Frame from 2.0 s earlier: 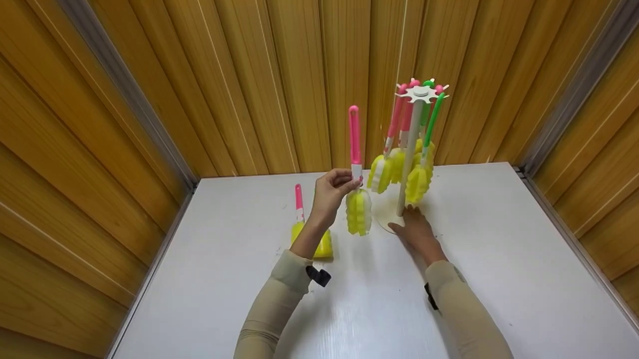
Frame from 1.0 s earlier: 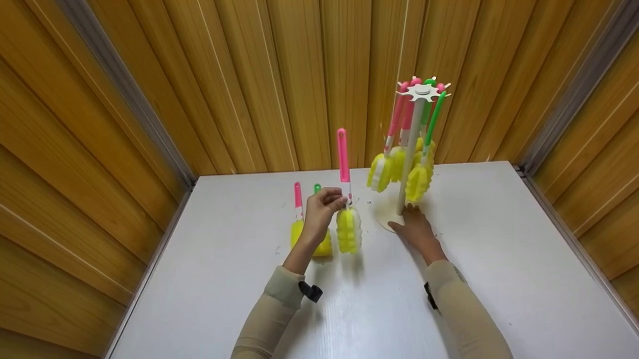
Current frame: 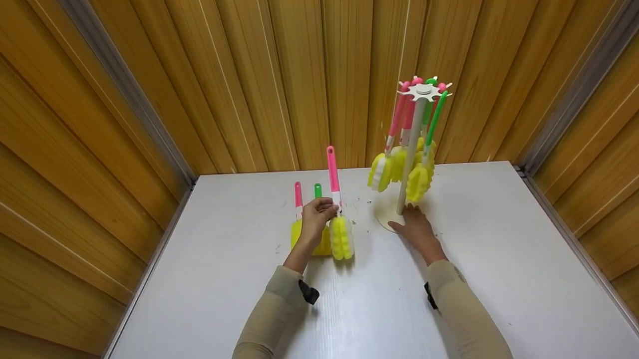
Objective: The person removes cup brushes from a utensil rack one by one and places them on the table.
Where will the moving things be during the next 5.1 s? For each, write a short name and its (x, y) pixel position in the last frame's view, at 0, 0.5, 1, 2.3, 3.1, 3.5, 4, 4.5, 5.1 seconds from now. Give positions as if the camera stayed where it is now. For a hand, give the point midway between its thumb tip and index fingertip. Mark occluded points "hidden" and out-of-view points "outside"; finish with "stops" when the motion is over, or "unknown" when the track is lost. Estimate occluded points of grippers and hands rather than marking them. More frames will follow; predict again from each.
pink-handled yellow sponge cup brush: (337, 204) (341, 208) (337, 209) (333, 217) (331, 219) stops
green-handled yellow sponge cup brush: (321, 220) (321, 220) (321, 220) (321, 220) (312, 221) (307, 221) stops
left hand: (340, 206) (343, 209) (340, 209) (336, 215) (334, 217) (329, 217) (330, 218) (330, 217) (338, 207)

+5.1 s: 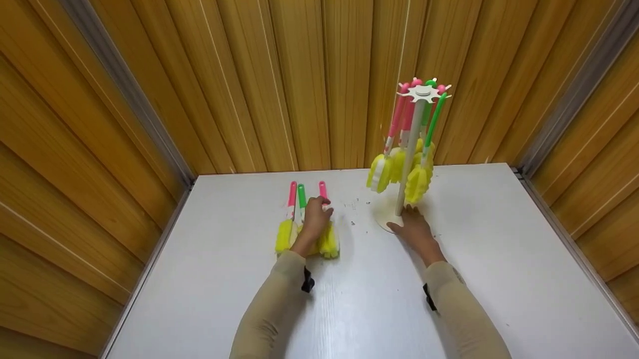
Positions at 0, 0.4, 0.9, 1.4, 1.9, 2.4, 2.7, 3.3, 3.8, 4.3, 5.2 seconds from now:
pink-handled yellow sponge cup brush: (389, 142) (389, 142) (389, 142) (390, 143) (388, 143) (386, 145) (385, 147) (385, 151) (383, 150) (376, 143) (365, 146)
left hand: (337, 208) (361, 189) (382, 159) (397, 145) (396, 147) (393, 149) (391, 152) (391, 156) (389, 156) (383, 149) (372, 152)

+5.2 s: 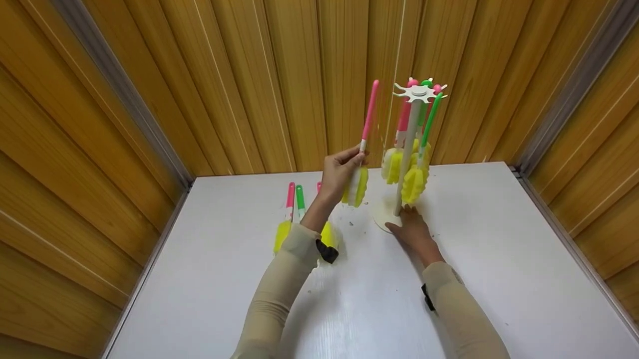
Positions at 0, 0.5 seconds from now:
pink-handled yellow sponge cup brush: (362, 147) (342, 152)
left hand: (369, 152) (348, 157)

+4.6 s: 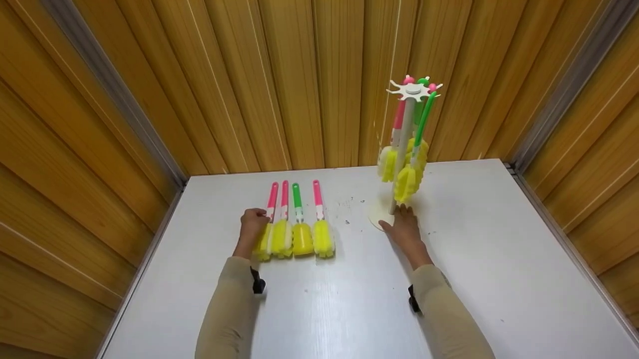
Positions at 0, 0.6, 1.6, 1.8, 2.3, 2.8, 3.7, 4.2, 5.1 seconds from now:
left hand: (272, 219) (282, 209) (382, 217) (390, 215) (397, 216) stops
right hand: (394, 215) (395, 216) (431, 213) (433, 203) (431, 175) (428, 158) (422, 149) stops

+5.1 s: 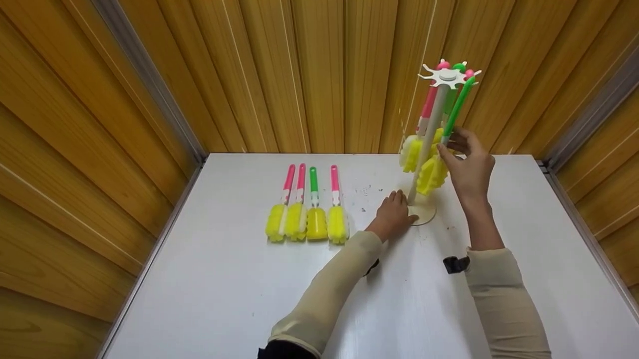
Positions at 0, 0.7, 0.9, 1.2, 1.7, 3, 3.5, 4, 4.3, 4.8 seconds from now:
green-handled yellow sponge cup brush: (444, 143) (455, 145) (459, 145) (462, 147) (469, 156) (461, 197) (458, 205) (457, 214) (452, 214) (449, 212)
right hand: (449, 139) (459, 143) (464, 142) (467, 144) (475, 152) (466, 190) (463, 197) (462, 205) (457, 207) (452, 206)

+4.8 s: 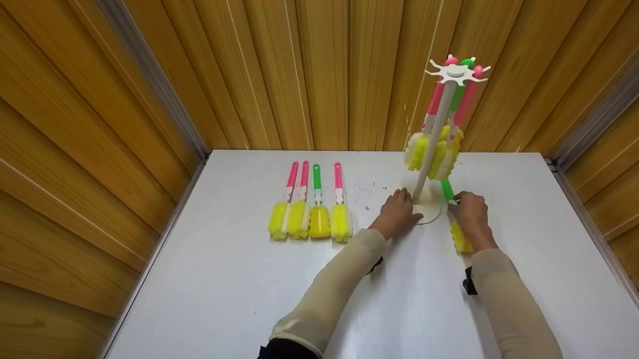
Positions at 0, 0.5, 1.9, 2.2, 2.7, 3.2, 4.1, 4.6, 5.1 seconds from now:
pink-handled yellow sponge cup brush: (454, 129) (454, 129) (454, 129) (454, 129) (454, 129) (454, 130) (460, 131) (472, 130) (487, 129)
right hand: (458, 204) (457, 206) (466, 154) (460, 138) (456, 130) (457, 131) (463, 133) (475, 132) (488, 134)

